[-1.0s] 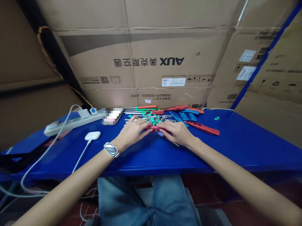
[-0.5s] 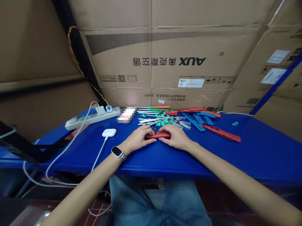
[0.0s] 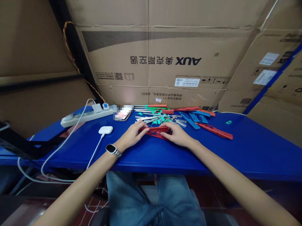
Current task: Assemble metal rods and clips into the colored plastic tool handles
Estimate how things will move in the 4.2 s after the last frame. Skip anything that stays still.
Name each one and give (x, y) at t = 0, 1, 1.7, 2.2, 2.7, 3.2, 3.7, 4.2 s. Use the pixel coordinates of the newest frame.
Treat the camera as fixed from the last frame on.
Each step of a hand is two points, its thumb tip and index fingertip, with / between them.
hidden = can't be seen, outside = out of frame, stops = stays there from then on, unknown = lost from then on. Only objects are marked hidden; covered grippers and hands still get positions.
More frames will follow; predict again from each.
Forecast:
red plastic handle shell with trigger guard: (158, 134) (158, 140) stops
red plastic handle shell half: (159, 129) (167, 120) (175, 120) hidden hidden hidden (180, 125) (180, 125)
silver metal rod with thin wire: hidden hidden hidden (153, 110) (157, 102) (149, 102) (147, 108) (145, 117)
small clear plastic cartridge: hidden hidden hidden (169, 117) (171, 114) (164, 118) (161, 121) (167, 122)
left hand: (149, 129)/(148, 131) (150, 135)/(146, 139) (152, 119)/(149, 122) (154, 115)/(155, 115) (156, 104)/(156, 103) (152, 104)/(152, 103) (150, 111)/(152, 109) (149, 118)/(150, 116)
right hand: (160, 133)/(158, 130) (170, 124)/(171, 125) (178, 123)/(179, 125) (168, 118)/(168, 120) (168, 111)/(170, 112) (163, 117)/(164, 117) (155, 126)/(154, 123) (167, 127)/(164, 126)

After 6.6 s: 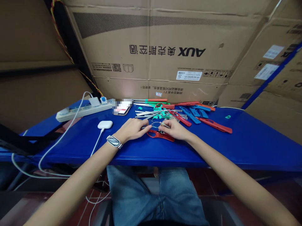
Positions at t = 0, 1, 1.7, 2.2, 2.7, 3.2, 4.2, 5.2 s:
silver metal rod with thin wire: (142, 127) (129, 131) stops
small clear plastic cartridge: (165, 126) (163, 127) (162, 130) (163, 129) (163, 133) (163, 133) (167, 132) (167, 133)
left hand: (151, 127)/(145, 129) (156, 135)/(156, 135) (156, 136)/(158, 137) (156, 140)/(157, 138) (156, 140)/(155, 139) (157, 139)/(157, 138) (163, 132)/(162, 134) (161, 134)/(160, 135)
right hand: (157, 128)/(163, 132) (156, 128)/(160, 132) (159, 132)/(159, 131) (161, 131)/(160, 128) (164, 130)/(163, 134) (165, 131)/(165, 134) (164, 136)/(163, 133) (164, 136)/(162, 134)

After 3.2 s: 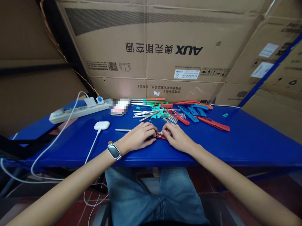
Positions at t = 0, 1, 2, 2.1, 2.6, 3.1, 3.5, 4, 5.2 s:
left hand: (156, 139)/(156, 138) (162, 132)/(160, 134) (160, 134)/(159, 134) (159, 134)/(159, 134) (161, 138)/(160, 131) (159, 139)/(158, 134) (159, 139)/(158, 134) (159, 139)/(158, 134) (158, 139)/(159, 138)
right hand: (163, 131)/(163, 134) (163, 135)/(162, 133) (163, 135)/(161, 133) (163, 135)/(161, 134) (163, 135)/(162, 134) (164, 137)/(162, 135) (164, 136)/(160, 134) (163, 135)/(159, 134) (163, 138)/(160, 132)

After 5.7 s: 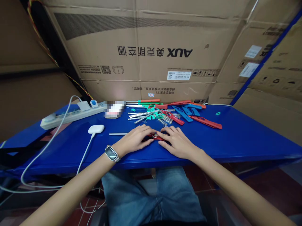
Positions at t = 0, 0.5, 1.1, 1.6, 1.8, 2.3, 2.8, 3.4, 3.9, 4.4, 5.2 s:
left hand: (153, 140)/(156, 134) (155, 139)/(155, 135) (153, 139)/(154, 139) (154, 140)/(154, 138) (154, 140)/(155, 138) (156, 139)/(155, 136) (146, 134)/(149, 135) (146, 134)/(146, 136) (141, 137)/(146, 135) (141, 137)/(147, 134) (143, 138)/(148, 135)
right hand: (159, 142)/(155, 133) (160, 142)/(155, 132) (161, 142)/(155, 132) (165, 141)/(159, 126) (167, 142)/(161, 134) (157, 129)/(156, 129) (152, 132)/(151, 134) (154, 134)/(151, 135) (154, 134)/(152, 134) (155, 134)/(152, 133) (153, 133)/(151, 131)

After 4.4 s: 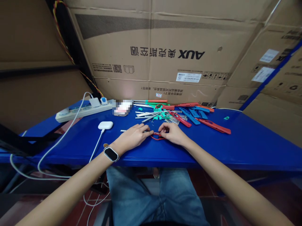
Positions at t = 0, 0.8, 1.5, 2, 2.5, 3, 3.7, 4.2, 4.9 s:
left hand: (148, 136)/(154, 133) (150, 137)/(155, 135) (150, 138)/(157, 136) (150, 138)/(158, 137) (148, 138)/(157, 136) (151, 137)/(158, 135) (146, 136)/(150, 134) (145, 135)/(149, 134) (145, 134)/(147, 134)

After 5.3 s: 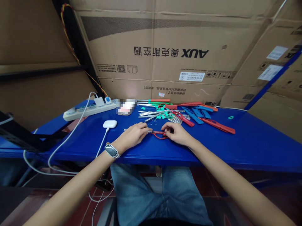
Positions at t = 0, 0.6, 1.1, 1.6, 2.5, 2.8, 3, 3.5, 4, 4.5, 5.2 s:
red plastic handle shell with trigger guard: (162, 134) (162, 134) (163, 135) (163, 135) (162, 135) (162, 135) (162, 135) (162, 135) (163, 134) (168, 135) (168, 135)
left hand: (149, 132)/(153, 131) (150, 132)/(156, 131) (150, 132)/(153, 132) (146, 133)/(154, 134) (149, 134)/(154, 134) (149, 133)/(153, 135) (148, 132)/(153, 134) (149, 133)/(154, 133) (151, 133)/(155, 134) (152, 123)/(155, 123) (159, 122)/(164, 119)
right hand: (167, 133)/(162, 131) (166, 133)/(162, 131) (166, 133)/(162, 131) (166, 133)/(162, 132) (166, 133)/(162, 132) (166, 134)/(162, 132) (166, 134)/(162, 132) (166, 134)/(162, 132) (167, 133)/(163, 131) (165, 119)/(162, 120) (161, 120)/(160, 120)

